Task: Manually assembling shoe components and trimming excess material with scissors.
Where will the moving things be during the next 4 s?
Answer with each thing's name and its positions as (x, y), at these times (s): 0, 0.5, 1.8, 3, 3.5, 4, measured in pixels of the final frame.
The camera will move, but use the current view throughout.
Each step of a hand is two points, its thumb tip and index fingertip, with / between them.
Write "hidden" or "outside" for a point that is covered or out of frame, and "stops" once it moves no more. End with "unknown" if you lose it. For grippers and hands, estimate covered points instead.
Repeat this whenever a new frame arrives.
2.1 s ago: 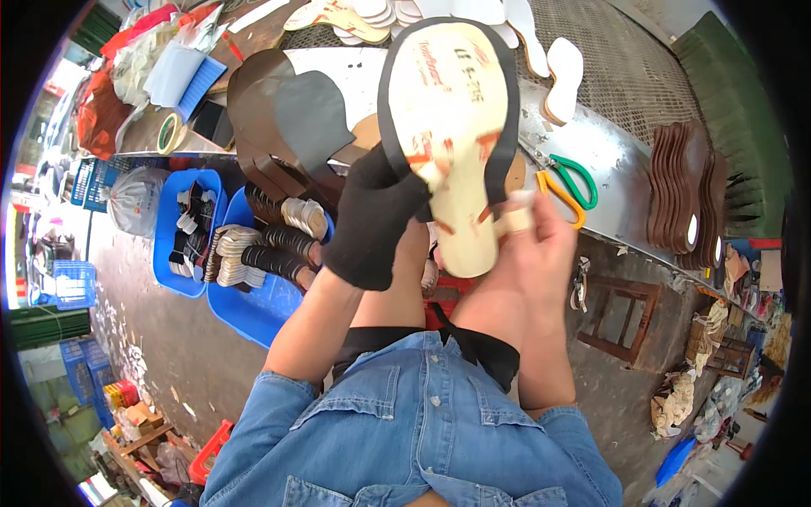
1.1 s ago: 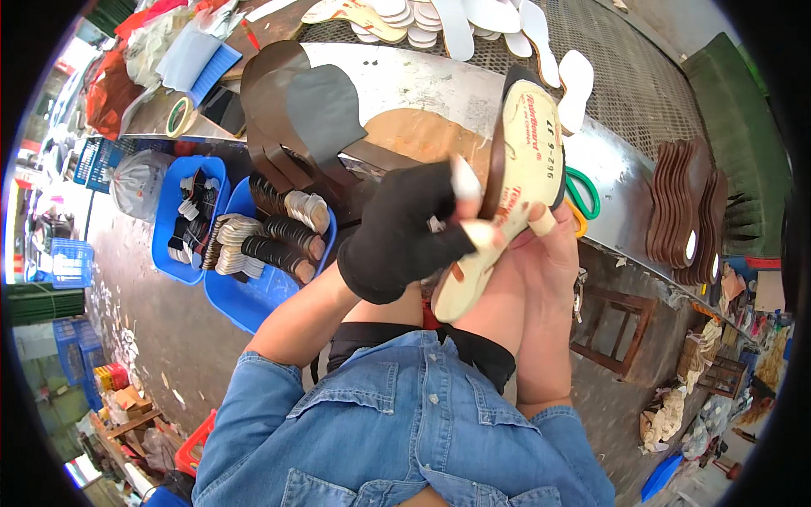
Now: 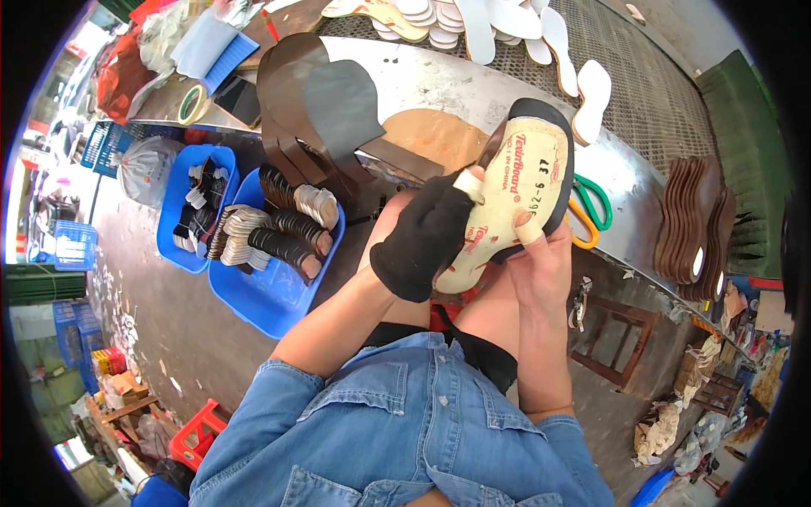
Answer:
insole board with brown leather cover: (509, 196) (482, 208) (516, 203) (497, 252) (560, 143) (475, 156)
left hand: (463, 184)/(480, 189) (450, 158)/(403, 55) (500, 220)/(502, 198) (458, 252)/(478, 211) (491, 160)/(486, 144) (457, 158)/(467, 143)
right hand: (523, 217)/(517, 186) (520, 263)/(507, 232) (560, 191)/(521, 176) (606, 214)/(622, 198) (620, 200)/(633, 196) (567, 232)/(575, 213)

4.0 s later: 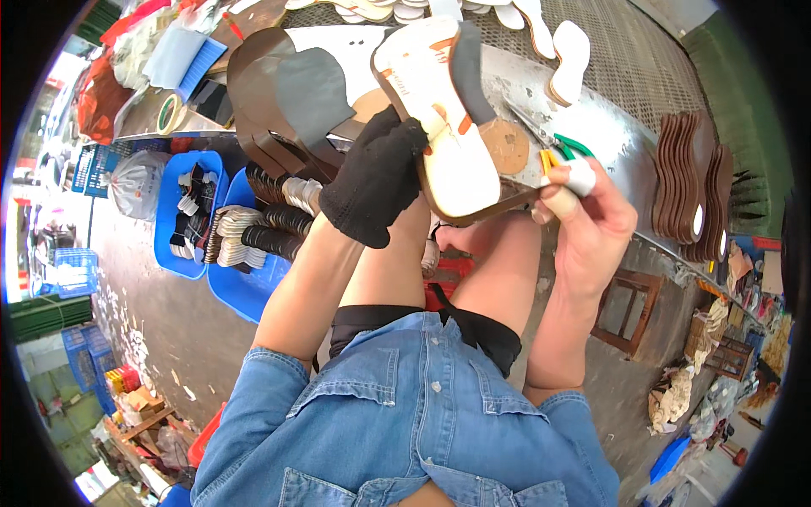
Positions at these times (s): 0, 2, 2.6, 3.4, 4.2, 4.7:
insole board with brown leather cover: (440, 120) (475, 203) (477, 196) (469, 201) (461, 169) (470, 177)
left hand: (422, 125)/(435, 111) (462, 166)/(463, 156) (466, 173)/(462, 149) (461, 173)/(457, 143) (459, 194)/(448, 144) (450, 162)/(448, 161)
right hand: (547, 191)/(554, 169) (530, 130)/(529, 138) (517, 178)/(523, 181) (499, 177)/(505, 175) (486, 197)/(484, 183) (459, 194)/(475, 165)

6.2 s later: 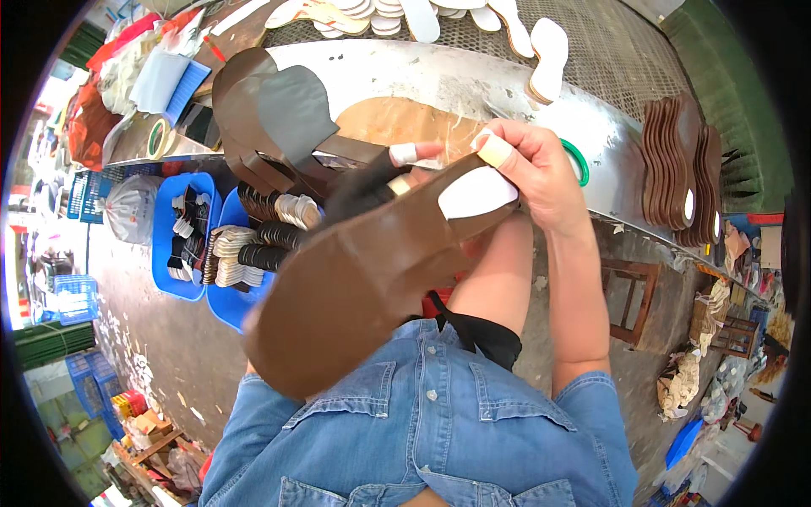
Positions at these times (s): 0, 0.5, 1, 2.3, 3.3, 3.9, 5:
insole board with brown leather cover: (378, 264) (354, 271) (312, 245) (308, 241) (306, 243) (311, 250) (348, 227)
scissors with green and yellow handles: (560, 155) (560, 155) (560, 155) (462, 285) (458, 288) (461, 295) (525, 131)
left hand: (394, 176)/(416, 170) (445, 239)/(427, 157) (382, 198)/(391, 155) (372, 249)/(394, 229) (365, 292)/(384, 241) (360, 305)/(383, 258) (362, 276)/(447, 266)
right hand: (478, 143)/(469, 157) (470, 181)/(449, 184) (513, 168)/(515, 154) (469, 314)/(489, 283) (464, 314)/(480, 281) (462, 325)/(480, 288) (574, 162)/(552, 135)

